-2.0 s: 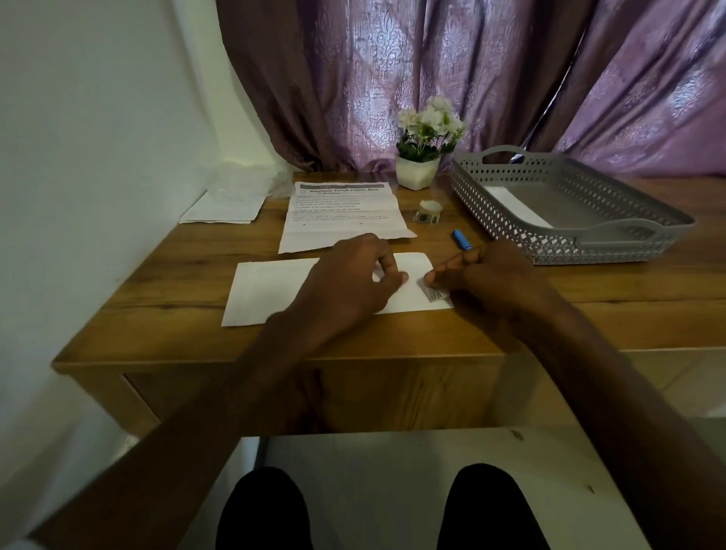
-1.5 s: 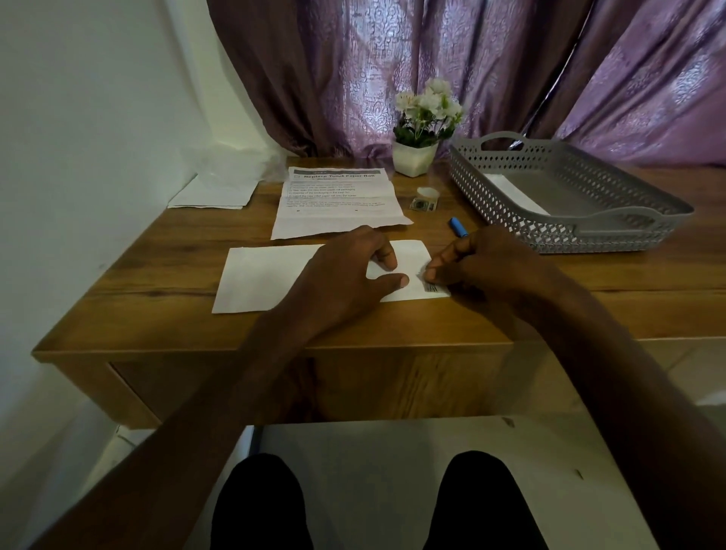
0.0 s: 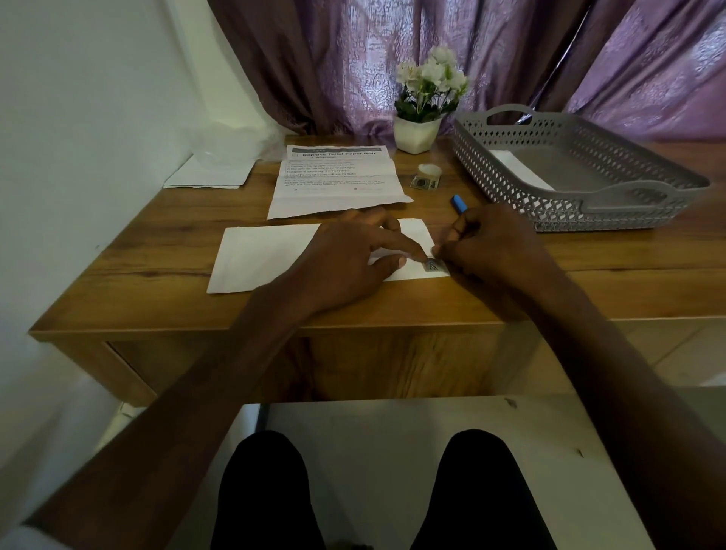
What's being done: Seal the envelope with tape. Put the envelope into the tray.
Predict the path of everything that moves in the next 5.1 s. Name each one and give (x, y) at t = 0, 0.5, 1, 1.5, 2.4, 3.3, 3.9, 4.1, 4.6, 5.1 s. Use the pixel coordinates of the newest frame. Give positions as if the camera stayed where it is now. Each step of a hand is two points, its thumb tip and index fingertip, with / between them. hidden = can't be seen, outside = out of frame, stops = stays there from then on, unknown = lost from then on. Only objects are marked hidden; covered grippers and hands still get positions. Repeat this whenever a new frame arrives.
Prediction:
white envelope with stamp: (289, 255) (288, 256) (288, 255) (288, 254) (331, 254) (334, 197) (413, 70) (475, 37) (530, 132) (527, 179)
small stamp sticker: (432, 265) (431, 265) (432, 265) (436, 268) hidden (446, 264) (479, 183) (504, 152) (526, 203) hidden
left hand: (403, 255)/(422, 243) (401, 254)/(416, 244) (403, 257)/(413, 246) (405, 258)/(414, 246) (253, 244)/(192, 248) (236, 180)/(216, 171) (301, 34)/(289, 22) outside (471, 70)/(458, 70) (482, 114)/(477, 112)
right hand: (438, 246)/(444, 246) (435, 267)/(446, 260) (423, 272)/(445, 258) (432, 251)/(449, 249) (397, 239)/(428, 234) (409, 171)/(418, 144) (489, 63)/(480, 54) (535, 30)/(530, 22) (572, 137)/(570, 134) (558, 182)/(568, 172)

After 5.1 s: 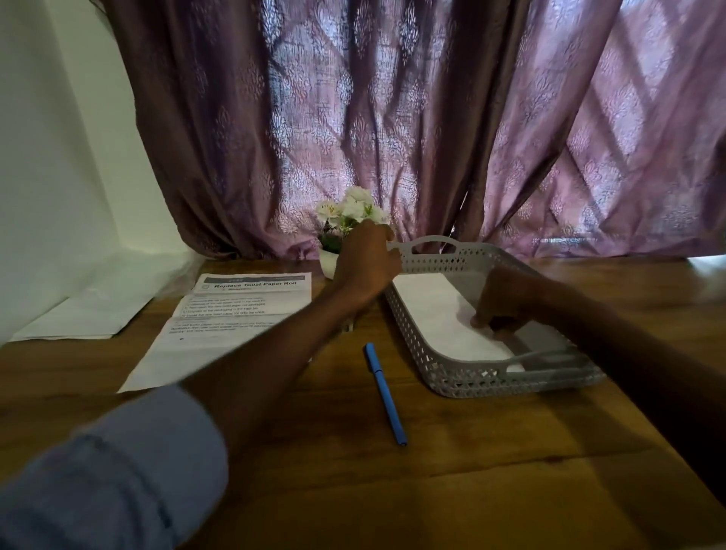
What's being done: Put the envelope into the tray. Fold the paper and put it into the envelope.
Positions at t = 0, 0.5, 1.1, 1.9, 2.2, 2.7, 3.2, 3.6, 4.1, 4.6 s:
printed paper sheet: (227, 324) (227, 324) (227, 324) (209, 328) (201, 328) (206, 315) (224, 300) (214, 316) (214, 326) (216, 331)
left hand: (394, 255)/(390, 251) (391, 272)/(396, 280) (232, 254)/(234, 258) (198, 290)/(174, 288) (186, 282)/(186, 272) (149, 242)/(168, 254) (150, 246)/(168, 258) (121, 237)/(163, 264) (159, 260)/(178, 262) (166, 274)/(174, 260)
right hand: (478, 324)/(486, 313) (461, 328)/(467, 311) (316, 255)/(308, 265) (229, 324)/(251, 319) (230, 316)/(248, 302) (271, 258)/(309, 243) (289, 252)/(308, 238) (283, 268)/(289, 246) (277, 258)/(276, 262) (285, 267)/(285, 267)

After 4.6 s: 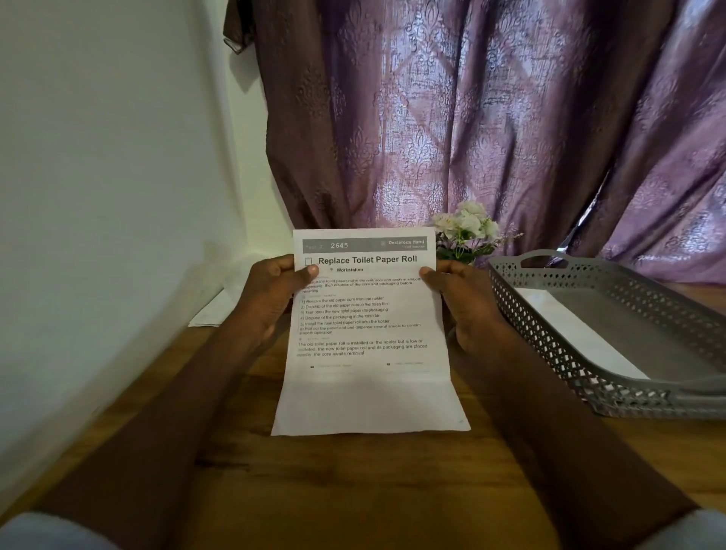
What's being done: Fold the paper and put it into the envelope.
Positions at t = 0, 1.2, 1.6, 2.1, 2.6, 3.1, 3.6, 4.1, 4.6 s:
printed paper sheet: (369, 329) (364, 335) (368, 330) (358, 326) (357, 320) (366, 336) (365, 331) (363, 326) (362, 323)
left hand: (317, 274)/(321, 262) (294, 251)/(298, 268) (313, 254)/(322, 270) (287, 239)/(304, 260) (315, 270)/(315, 267) (310, 252)/(323, 265) (323, 276)/(326, 274) (324, 288)/(322, 278) (308, 289)/(311, 273)
right hand: (419, 273)/(418, 272) (422, 281)/(423, 263) (426, 275)/(431, 259) (408, 280)/(414, 273) (432, 250)/(434, 260) (408, 270)/(408, 272) (406, 272)/(407, 273) (412, 289)/(419, 283) (422, 291)/(422, 279)

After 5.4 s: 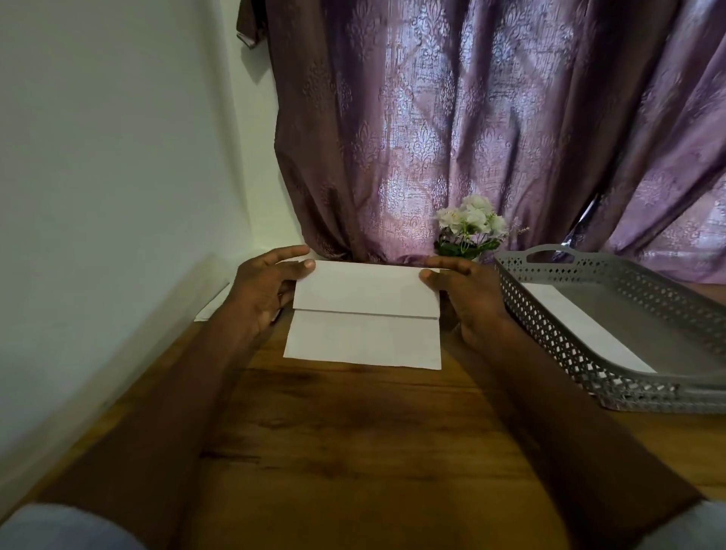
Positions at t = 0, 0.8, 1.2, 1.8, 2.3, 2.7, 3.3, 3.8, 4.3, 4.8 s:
printed paper sheet: (365, 314) (365, 291) (371, 291) (360, 292) (347, 342) (357, 349) (335, 348) (338, 346) (353, 338) (363, 324)
left hand: (312, 266)/(309, 252) (319, 269)/(314, 271) (324, 287)/(322, 279) (295, 290)/(306, 278) (336, 298)/(335, 302) (356, 323)/(351, 308) (307, 345)/(306, 313) (319, 354)/(305, 322) (291, 337)/(288, 341) (286, 336)/(288, 331)
right hand: (420, 276)/(426, 264) (413, 280)/(420, 272) (417, 276)/(424, 270) (427, 290)/(412, 279) (407, 301)/(391, 304) (358, 326)/(357, 322) (361, 331)/(358, 308) (363, 336)/(368, 311) (329, 341)/(349, 328) (355, 325)/(363, 307)

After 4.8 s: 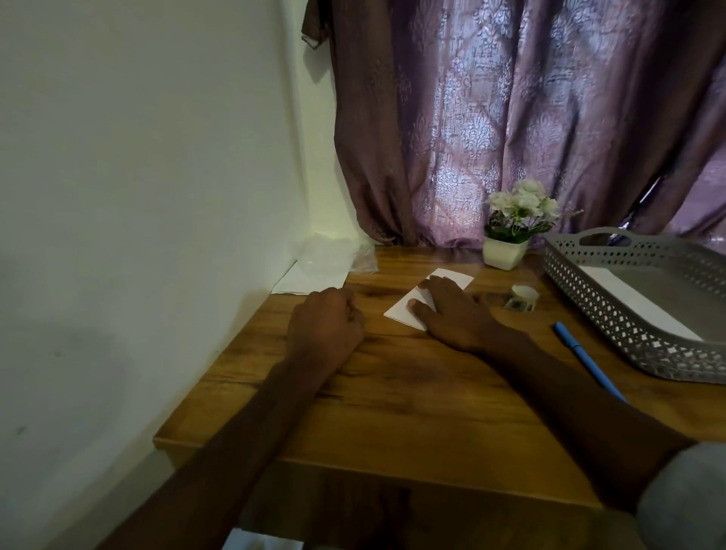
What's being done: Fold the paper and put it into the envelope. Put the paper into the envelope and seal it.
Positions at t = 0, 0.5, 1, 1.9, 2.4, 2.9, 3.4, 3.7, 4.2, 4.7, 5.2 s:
printed paper sheet: (420, 298) (421, 304) (430, 293) (430, 293) (430, 293) (430, 293) (430, 293) (424, 303) (429, 292) (440, 296) (429, 285)
white envelope with yellow strip: (318, 270) (318, 270) (303, 269) (301, 249) (401, 263) (401, 297) (373, 298) (358, 307) (354, 312) (362, 317) (359, 319)
left hand: (355, 305)/(354, 302) (300, 259)/(296, 265) (289, 292)/(295, 263) (290, 232)/(301, 242) (295, 215)/(316, 234) (430, 212)/(438, 247) (373, 239)/(378, 239) (352, 240)/(357, 248) (343, 241)/(343, 250) (352, 242)/(351, 253) (352, 243)/(350, 254)
right hand: (413, 298)/(419, 284) (434, 278)/(433, 280) (316, 280)/(317, 275) (330, 268)/(327, 258) (474, 186)/(460, 170) (437, 209)/(429, 200) (444, 242)/(435, 245) (410, 291)/(428, 279) (399, 299)/(431, 279) (422, 300)/(439, 270) (429, 275)/(442, 261)

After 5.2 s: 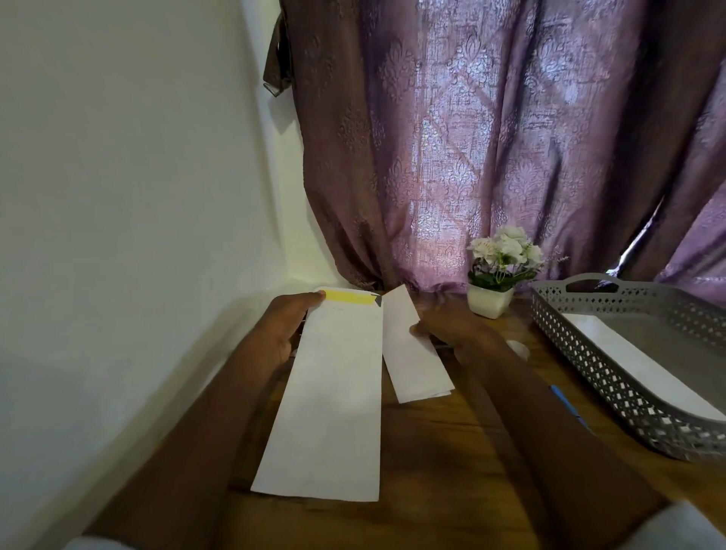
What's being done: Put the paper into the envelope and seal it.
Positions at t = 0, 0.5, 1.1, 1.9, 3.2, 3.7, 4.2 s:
printed paper sheet: (411, 346) (418, 294) (424, 285) (439, 264) (420, 270) (423, 274) (424, 281)
white envelope with yellow strip: (330, 394) (327, 396) (344, 410) (359, 422) (350, 424) (352, 430) (353, 421)
left hand: (327, 296)/(326, 307) (327, 296)/(328, 307) (379, 320)/(374, 314) (395, 336)/(389, 323) (400, 337)/(390, 321) (403, 334)/(392, 322) (392, 333)/(388, 326)
right hand: (412, 328)/(425, 312) (428, 293)/(423, 293) (415, 291)/(421, 283) (429, 277)/(438, 265) (414, 281)/(423, 272) (409, 286)/(416, 284) (403, 303)/(410, 300)

